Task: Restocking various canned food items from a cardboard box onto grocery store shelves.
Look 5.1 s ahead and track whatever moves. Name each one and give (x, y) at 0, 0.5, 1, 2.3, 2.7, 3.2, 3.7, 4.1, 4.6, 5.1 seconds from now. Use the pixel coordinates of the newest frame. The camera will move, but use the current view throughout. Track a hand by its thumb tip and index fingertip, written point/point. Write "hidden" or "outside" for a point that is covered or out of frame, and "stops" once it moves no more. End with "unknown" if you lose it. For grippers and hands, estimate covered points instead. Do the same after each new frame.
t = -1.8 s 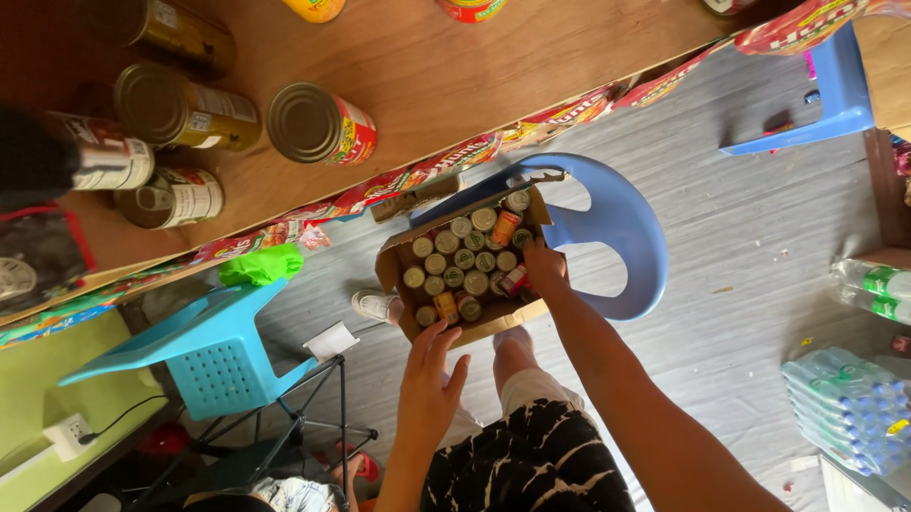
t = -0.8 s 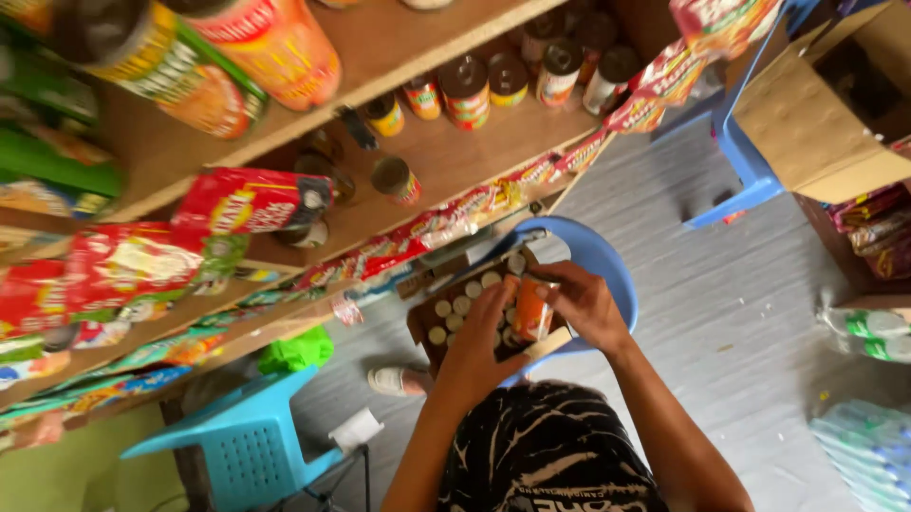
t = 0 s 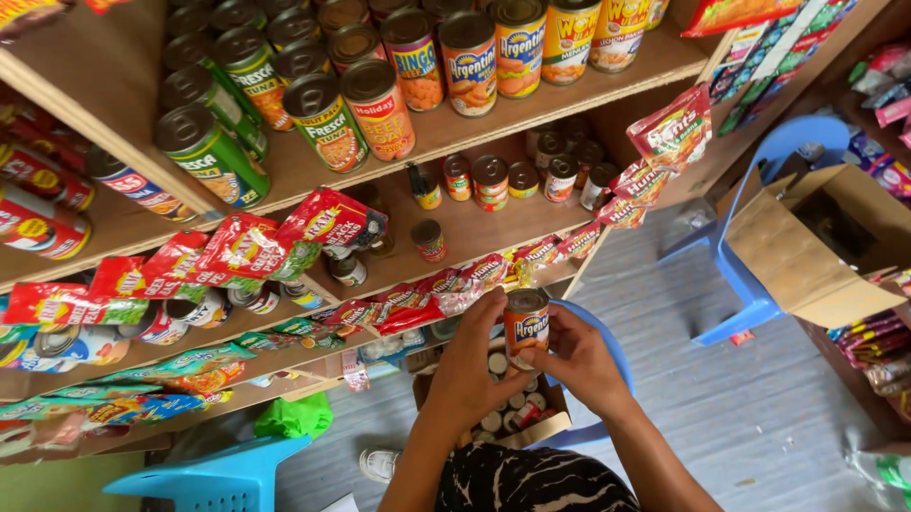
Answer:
orange Argentina can with blue logo: (527, 327) (518, 316) (484, 181) outside outside outside outside hidden hidden hidden
left hand: (529, 373)/(502, 297) (521, 374)/(494, 294) (513, 219)/(460, 126) outside outside outside outside (515, 240)/(485, 155) (486, 396)/(470, 361) (487, 402)/(476, 376)
right hand: (526, 355)/(527, 314) (510, 352)/(519, 293) (531, 338)/(553, 271) (537, 342)/(549, 288) (533, 346)/(542, 289) (529, 340)/(536, 285) (522, 344)/(526, 291) (514, 344)/(515, 298) (523, 361)/(519, 340) (539, 384)/(542, 376)

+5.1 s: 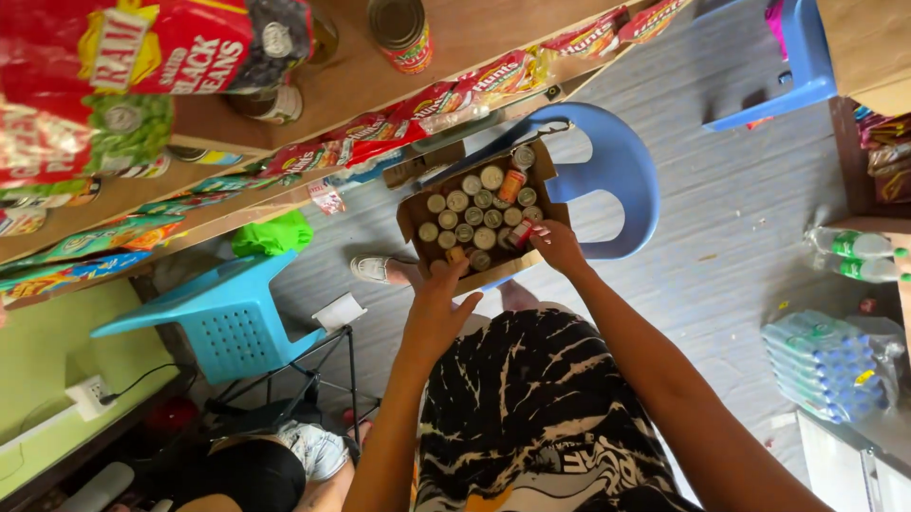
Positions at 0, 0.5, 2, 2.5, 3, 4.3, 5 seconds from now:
red Mega Sulit can: (521, 233) (512, 241) (506, 227) (440, 250) (320, 325) outside outside
left hand: (479, 295)/(464, 260) (483, 292)/(470, 259) (502, 275)/(477, 227) (433, 279)/(435, 252) (275, 406)/(256, 321) unknown
right hand: (531, 237)/(535, 227) (523, 243)/(528, 234) (516, 224)/(523, 225) (449, 313)/(436, 254) (285, 409)/(236, 348) (120, 468)/(56, 402) (97, 476)/(28, 409)

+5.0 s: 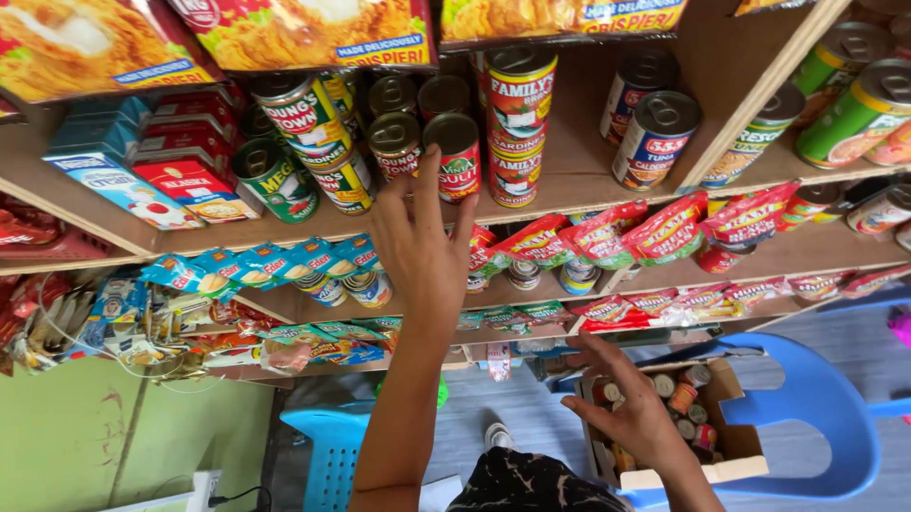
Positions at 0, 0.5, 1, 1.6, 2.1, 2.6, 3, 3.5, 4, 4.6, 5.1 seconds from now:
white and orange pull-tab can: hidden hidden (659, 431) (659, 431) (643, 422) (648, 401) (740, 373) (877, 309) (910, 222) outside outside
left hand: (473, 196)/(432, 149) (509, 247)/(463, 206) (652, 416)/(651, 385) (692, 410)/(692, 396) (680, 392)/(681, 377) (656, 396)/(659, 378) (709, 389)/(726, 356) (847, 334)/(849, 297) (892, 245)/(869, 214) (881, 247)/(857, 219) (833, 332)/(827, 312)
right hand: (567, 404)/(583, 334) (582, 402)/(594, 338) (639, 426)/(644, 390) (682, 434)/(687, 433) (635, 421)/(643, 418) (635, 413)/(645, 403) (717, 399)/(721, 363) (878, 374)/outside (904, 410)/outside (878, 401)/(888, 370) (813, 412)/(814, 394)

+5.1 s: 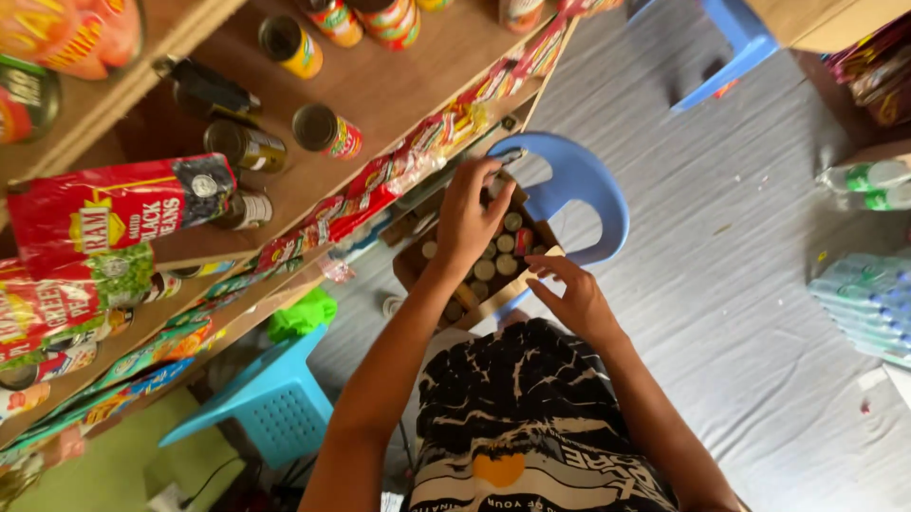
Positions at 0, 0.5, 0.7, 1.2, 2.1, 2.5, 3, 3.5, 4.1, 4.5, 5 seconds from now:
white and orange tuna can: (458, 227) (458, 227) (458, 227) (461, 231) (484, 276) (478, 252) (457, 123) outside outside hidden hidden
left hand: (511, 186)/(497, 165) (452, 301)/(451, 302) (459, 277)/(448, 271) (474, 243)/(461, 218) (466, 293)/(463, 255) (476, 276)/(439, 229) (467, 151)/(426, 92) outside outside (487, 119)/(464, 71) (424, 291)/(425, 285)
right hand: (529, 283)/(529, 257) (498, 307)/(503, 302) (507, 309)/(513, 311) (519, 316)/(522, 299) (511, 268)/(502, 247) (496, 280)/(495, 244) (542, 275)/(545, 235) (553, 282)/(551, 250) (546, 282)/(541, 250) (524, 280)/(514, 258) (501, 284)/(502, 299)

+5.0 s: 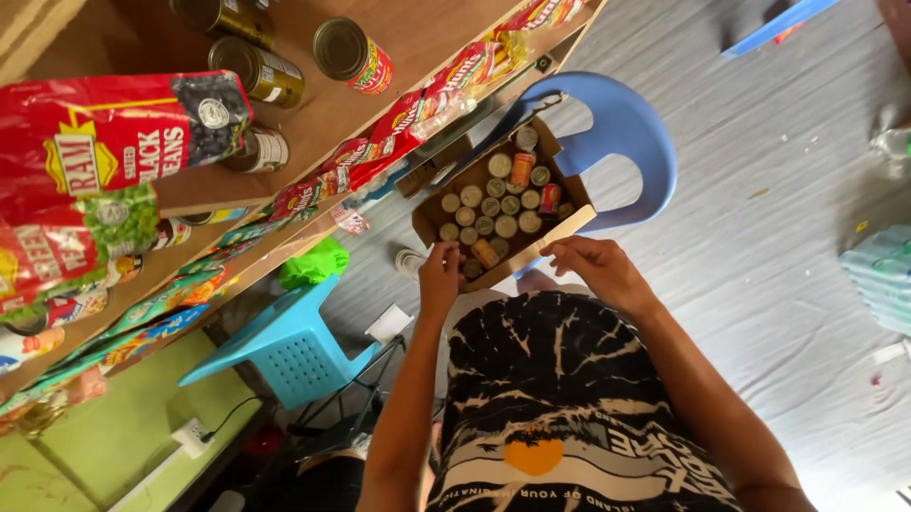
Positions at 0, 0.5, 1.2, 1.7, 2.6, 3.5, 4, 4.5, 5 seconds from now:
red and orange San Marino can: (450, 203) (462, 210) (454, 202) (441, 319) (251, 475) (358, 417) (486, 348) (504, 278) (430, 257)
red Sulit can with yellow patch: (352, 55) (352, 55) (352, 55) (352, 55) (352, 55) (352, 55) (352, 55) (399, 55) (368, 241)
left hand: (456, 251)/(457, 244) (477, 222)/(461, 202) (458, 201)/(444, 199) (420, 307)/(421, 310) (227, 508)/(195, 458) (346, 440)/(332, 383) (437, 314)/(436, 264) (424, 69)/(346, 35) (345, 288)/(285, 233)
right hand: (557, 250)/(555, 268) (544, 278)/(538, 264) (531, 296)/(528, 286) (431, 361)/(437, 311) outside/(261, 438) (368, 454)/(384, 369) (492, 397)/(495, 310) (506, 325)/(515, 237) (439, 292)/(443, 203)

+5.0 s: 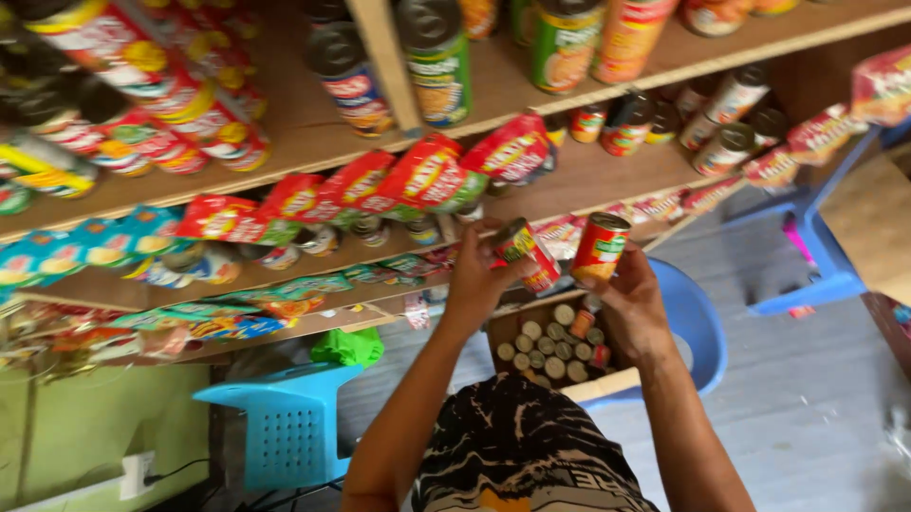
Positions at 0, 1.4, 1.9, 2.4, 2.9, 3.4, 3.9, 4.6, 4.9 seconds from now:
red and orange San Marino can: (599, 249) (571, 182) stops
red Sulit can with yellow patch: (527, 256) (376, 309) (349, 313) outside hidden hidden hidden hidden hidden
left hand: (530, 261)/(502, 224) (376, 330)/(331, 288) (338, 344)/(297, 302) (39, 122)/outside outside outside outside (369, 304)/(348, 262) (527, 307)/(523, 269)
right hand: (585, 280)/(600, 236) (446, 342)/(441, 285) (370, 353)/(375, 289) (361, 347)/(360, 294) (365, 354)/(366, 309) (369, 356)/(368, 315) (368, 353)/(367, 312) (452, 351)/(459, 329) (533, 354)/(543, 332)

